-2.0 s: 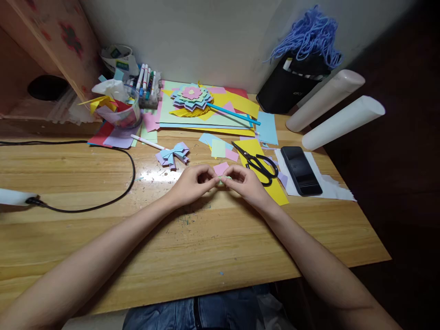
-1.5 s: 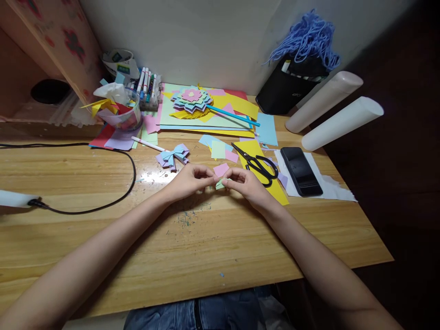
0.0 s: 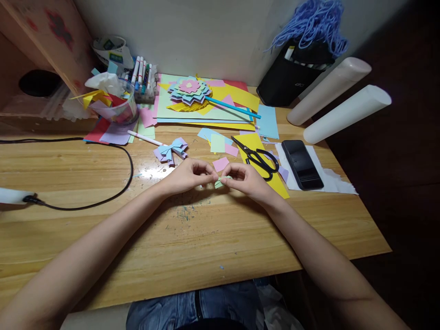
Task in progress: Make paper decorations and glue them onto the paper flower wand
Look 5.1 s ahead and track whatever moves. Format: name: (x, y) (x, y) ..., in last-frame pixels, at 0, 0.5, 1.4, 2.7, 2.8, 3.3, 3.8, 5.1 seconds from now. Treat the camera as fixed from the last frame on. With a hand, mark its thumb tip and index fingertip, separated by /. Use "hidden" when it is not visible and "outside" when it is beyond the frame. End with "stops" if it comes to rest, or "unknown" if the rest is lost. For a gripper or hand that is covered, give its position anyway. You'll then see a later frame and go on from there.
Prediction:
small light green folded paper: (220, 182) (220, 184) (218, 182) (220, 182) (220, 182) (219, 180) (219, 182) (221, 172)
right hand: (219, 181)/(223, 182) (219, 182)/(222, 183) (219, 182)/(218, 182) (218, 181)/(222, 180) (218, 181)/(222, 181) (218, 175)/(222, 177) (217, 179)/(220, 179) (222, 171)/(224, 173)

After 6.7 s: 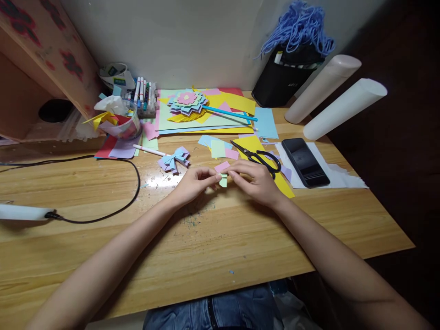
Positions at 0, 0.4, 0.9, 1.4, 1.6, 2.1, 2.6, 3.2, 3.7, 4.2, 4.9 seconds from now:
left hand: (224, 177)/(223, 184) (224, 179)/(223, 187) (225, 182)/(224, 187) (223, 181)/(222, 188) (222, 181)/(222, 187) (222, 181)/(223, 187) (223, 184)/(221, 189) (221, 181)/(218, 187) (221, 181)/(218, 188) stops
right hand: (231, 174)/(222, 176) (225, 179)/(224, 180) (223, 177)/(226, 182) (224, 178)/(226, 183) (225, 177)/(228, 184) (224, 179)/(227, 184) (221, 181)/(224, 181) (220, 180)/(223, 182) (223, 185)/(222, 183) (224, 185)/(223, 186) (224, 191)/(224, 188)

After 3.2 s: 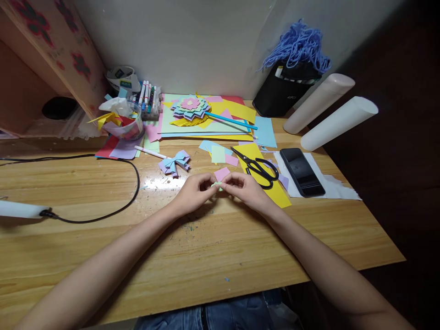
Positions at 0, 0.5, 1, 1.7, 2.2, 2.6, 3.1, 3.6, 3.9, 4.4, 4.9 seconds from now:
right hand: (220, 185)/(222, 187) (223, 190)/(221, 189) (223, 190)/(222, 191) (223, 196)/(223, 193) (224, 194)/(220, 193) (222, 188)/(223, 189) (221, 188)/(224, 189) (223, 188)/(227, 187) (222, 185)/(228, 184) (219, 187)/(224, 188) (219, 187)/(222, 188)

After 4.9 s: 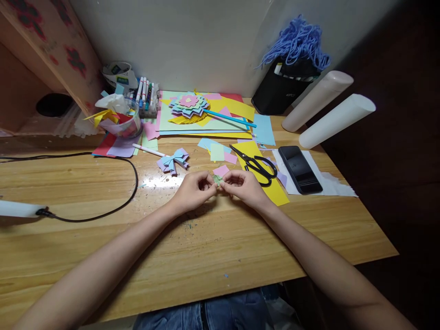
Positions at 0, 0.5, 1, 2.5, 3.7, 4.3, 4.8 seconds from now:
left hand: (218, 188)/(213, 190) (217, 187)/(212, 191) (219, 181)/(214, 188) (220, 184)/(217, 178) stops

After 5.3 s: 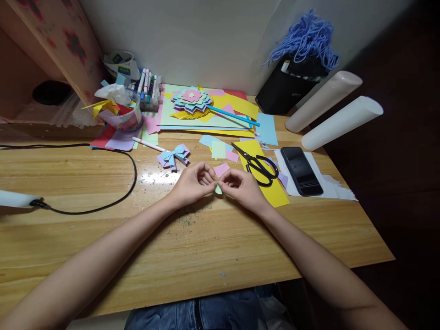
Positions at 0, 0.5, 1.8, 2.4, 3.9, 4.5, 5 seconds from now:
small light green folded paper: (218, 189) (218, 188) (218, 180) stops
left hand: (222, 186)/(214, 178) (220, 188)/(213, 180) (219, 182)/(214, 166) (220, 186)/(217, 166) stops

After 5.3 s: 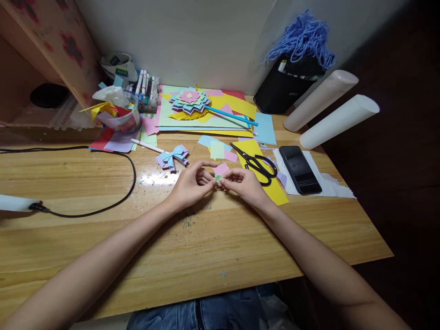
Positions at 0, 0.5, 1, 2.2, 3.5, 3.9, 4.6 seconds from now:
small light green folded paper: (218, 180) (219, 177) (196, 195) outside outside outside outside
white hot glue gun: (12, 203) (12, 203) (12, 203) (26, 193) (64, 207) (67, 207) (73, 198)
left hand: (218, 185)/(217, 168) (221, 180)/(220, 173) (197, 193)/(198, 189) outside outside outside outside
right hand: (217, 181)/(220, 182) (218, 179)/(221, 184) (193, 196)/(198, 196) outside/(9, 206) (17, 247)/(58, 244) (23, 243)/(62, 242) (30, 234)/(57, 226)

